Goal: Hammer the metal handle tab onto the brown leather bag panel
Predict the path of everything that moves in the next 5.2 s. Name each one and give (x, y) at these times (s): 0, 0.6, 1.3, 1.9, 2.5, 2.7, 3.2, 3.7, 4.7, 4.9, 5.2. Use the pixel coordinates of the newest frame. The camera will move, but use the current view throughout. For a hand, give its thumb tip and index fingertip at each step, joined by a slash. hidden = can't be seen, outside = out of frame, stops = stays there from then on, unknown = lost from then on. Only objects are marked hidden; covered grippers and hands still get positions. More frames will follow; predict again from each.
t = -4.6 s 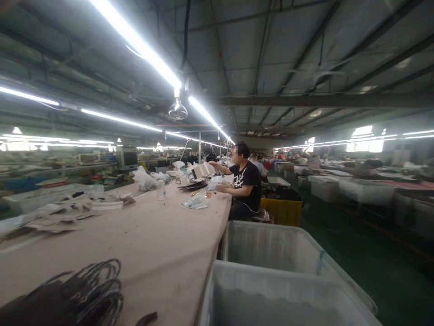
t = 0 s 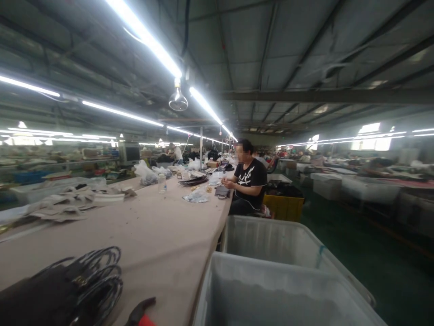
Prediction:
red and black claw hammer: (144, 317) (144, 317) (144, 317) (144, 317) (144, 317) outside outside outside outside outside outside

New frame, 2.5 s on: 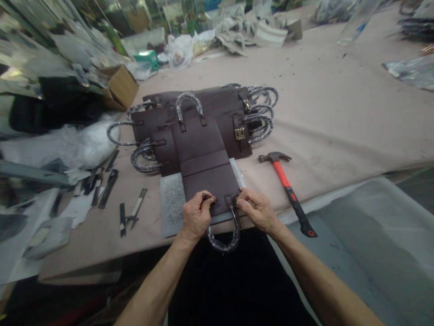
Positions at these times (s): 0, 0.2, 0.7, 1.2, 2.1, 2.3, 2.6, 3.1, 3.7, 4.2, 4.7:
red and black claw hammer: (288, 188) (282, 176) (290, 198) (256, 202) (280, 195) (274, 189) (280, 194) stops
brown leather bag panel with handles: (205, 167) (205, 167) (205, 167) (205, 167) (205, 167) (205, 167) (205, 167) (205, 167) (205, 167) (202, 168) (197, 185)
slim metal hole punch: (208, 198) (209, 200) (209, 199) (211, 204) (212, 203) (212, 202) (213, 200) (177, 173) (158, 196) (151, 208) (151, 208)
left hand: (210, 197)/(212, 198) (211, 198)/(214, 199) (213, 198)/(216, 199) (215, 200)/(218, 200) (214, 201)/(218, 201) (215, 201)/(218, 200) (214, 199)/(217, 198) (175, 174)/(177, 177) (157, 199)/(157, 195) (179, 237)/(179, 228) (191, 244)/(190, 238)
right hand: (239, 199)/(242, 208) (268, 188)/(271, 187) (277, 187)/(280, 192) (259, 211)/(271, 221) (274, 186)/(278, 201) (268, 185)/(271, 188) (222, 209)/(220, 193) (221, 210)/(219, 192) (226, 211)/(224, 191) (231, 224)/(238, 232) (221, 256)/(228, 262)

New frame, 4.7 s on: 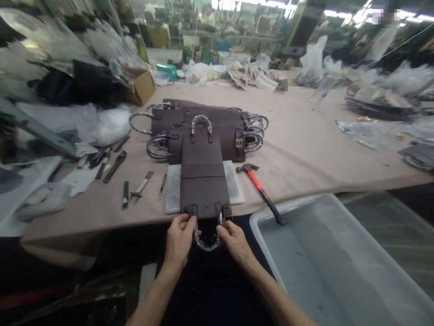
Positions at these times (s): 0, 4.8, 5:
brown leather bag panel with gold clasp: (228, 144) (205, 174) (205, 163)
left hand: (194, 216)/(189, 216) (178, 149)/(178, 143) (184, 142)/(177, 138)
right hand: (217, 227)/(221, 234) (251, 231)/(247, 227) (227, 224)/(227, 226)

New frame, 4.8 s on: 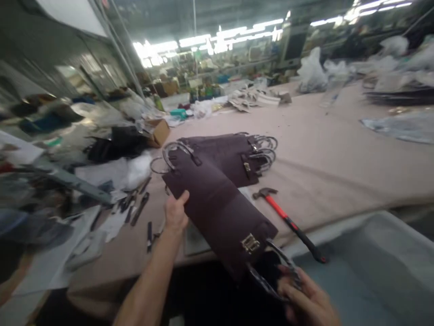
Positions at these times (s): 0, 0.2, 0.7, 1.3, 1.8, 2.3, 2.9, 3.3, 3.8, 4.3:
brown leather bag panel with gold clasp: (218, 210) (217, 197) (218, 195) (216, 194) stops
small metal caliper: (159, 230) (159, 230) (159, 230) (159, 230) (159, 230) (159, 230) (159, 230) (162, 221) (159, 222) (184, 224)
left hand: (190, 188)/(190, 181) (195, 179)/(188, 176) (213, 219)/(210, 211) (206, 235)/(208, 226) (209, 237)/(208, 225) (208, 236)/(209, 225) (173, 226)/(175, 221) (163, 228)/(159, 228) (167, 223)/(160, 224) (195, 225)/(191, 223)
right hand: (280, 280)/(276, 272) (250, 271)/(251, 270) (239, 257)/(242, 260) (231, 232)/(228, 219) (227, 227)/(223, 221) (224, 226)/(217, 221) stops

